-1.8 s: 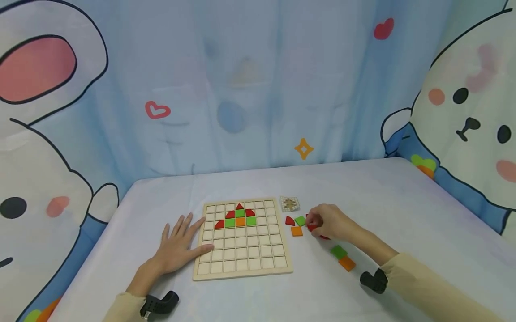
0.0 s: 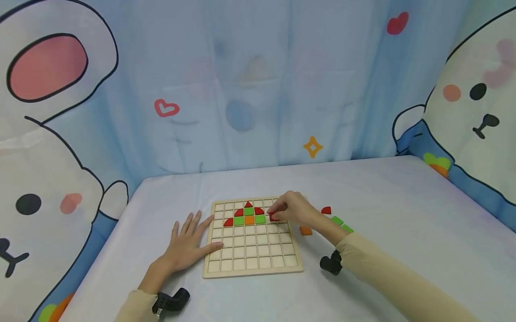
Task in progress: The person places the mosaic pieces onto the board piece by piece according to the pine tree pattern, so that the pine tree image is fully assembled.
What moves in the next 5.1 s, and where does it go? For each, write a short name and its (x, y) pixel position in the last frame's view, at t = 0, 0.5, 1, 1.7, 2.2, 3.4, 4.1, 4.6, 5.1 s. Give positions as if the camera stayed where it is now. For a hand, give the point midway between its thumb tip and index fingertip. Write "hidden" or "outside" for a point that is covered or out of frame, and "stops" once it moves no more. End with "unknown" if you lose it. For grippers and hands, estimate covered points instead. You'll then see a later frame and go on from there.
red quarter-circle mosaic piece: (338, 235) (338, 235) (338, 235) (338, 235) hidden (337, 233) (338, 232) (336, 229) (302, 225)
right hand: (285, 214) (281, 214) (280, 214) (281, 215) (289, 214) (346, 236) (347, 234) (344, 231) (310, 231)

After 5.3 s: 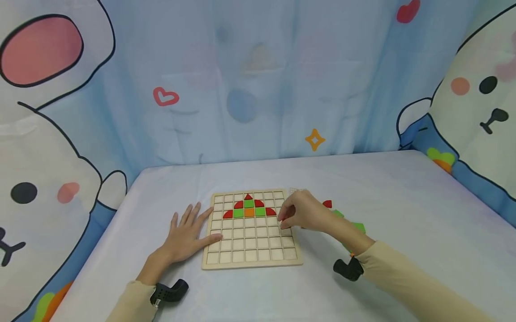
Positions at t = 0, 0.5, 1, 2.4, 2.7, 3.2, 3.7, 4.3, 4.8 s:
red quarter-circle mosaic piece: (285, 219) (246, 219) (239, 224) stops
right hand: (294, 224) (261, 216) (253, 219) (252, 221) (251, 222) (253, 221) (252, 223) (285, 224) (357, 226)

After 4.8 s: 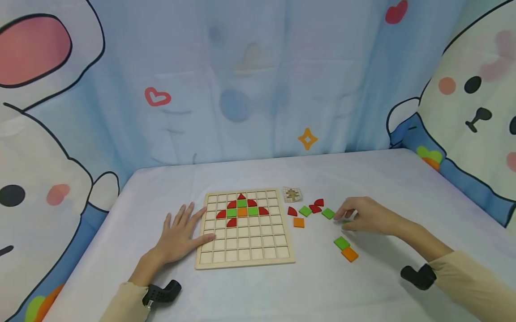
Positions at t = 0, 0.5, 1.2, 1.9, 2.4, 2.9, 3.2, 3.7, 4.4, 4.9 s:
green square mosaic piece: (349, 222) (349, 224) (349, 221) (303, 217) (256, 220) (244, 220) (243, 220) stops
right hand: (348, 224) (357, 224) (357, 224) (312, 215) (267, 216) (255, 214) stops

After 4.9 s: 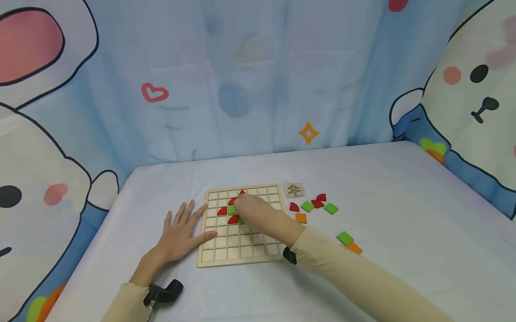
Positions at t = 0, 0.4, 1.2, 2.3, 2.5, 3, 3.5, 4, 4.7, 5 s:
red quarter-circle mosaic piece: (321, 198) (321, 198) hidden (322, 197) (325, 199) (328, 199) (332, 199) (330, 201) (267, 209) (258, 218)
right hand: (257, 214) (257, 216) (313, 224) (333, 200) (335, 201) (339, 202) (342, 202) (340, 202) (282, 212) (268, 215)

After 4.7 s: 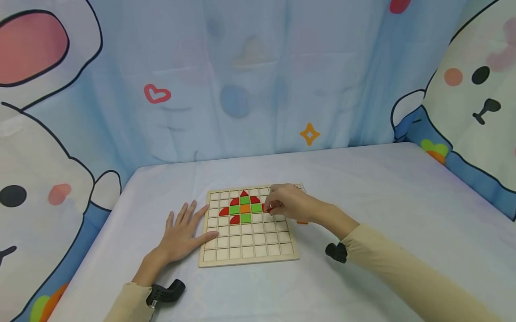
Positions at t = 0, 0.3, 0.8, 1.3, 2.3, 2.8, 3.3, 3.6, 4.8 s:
red quarter-circle mosaic piece: (268, 209) (259, 219) stops
red quarter-circle mosaic piece: (319, 204) (319, 204) (319, 204) (319, 204) (319, 204) (318, 203) (317, 204) (318, 204) (299, 197)
right hand: (283, 212) (269, 216) (267, 213) (267, 214) (282, 209) (326, 202) (329, 206) (330, 206) (311, 196)

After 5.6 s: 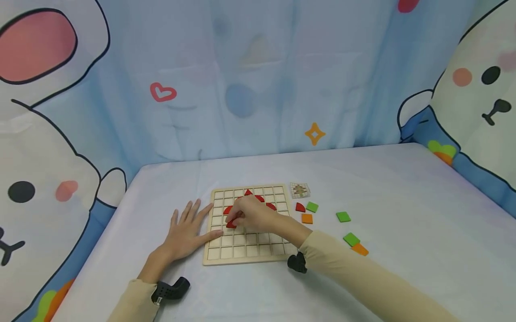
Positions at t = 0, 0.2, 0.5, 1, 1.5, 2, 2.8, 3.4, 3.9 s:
right hand: (247, 222) (242, 223) (241, 225) (241, 225) (240, 226) (241, 227) (251, 244) (322, 248) (356, 237)

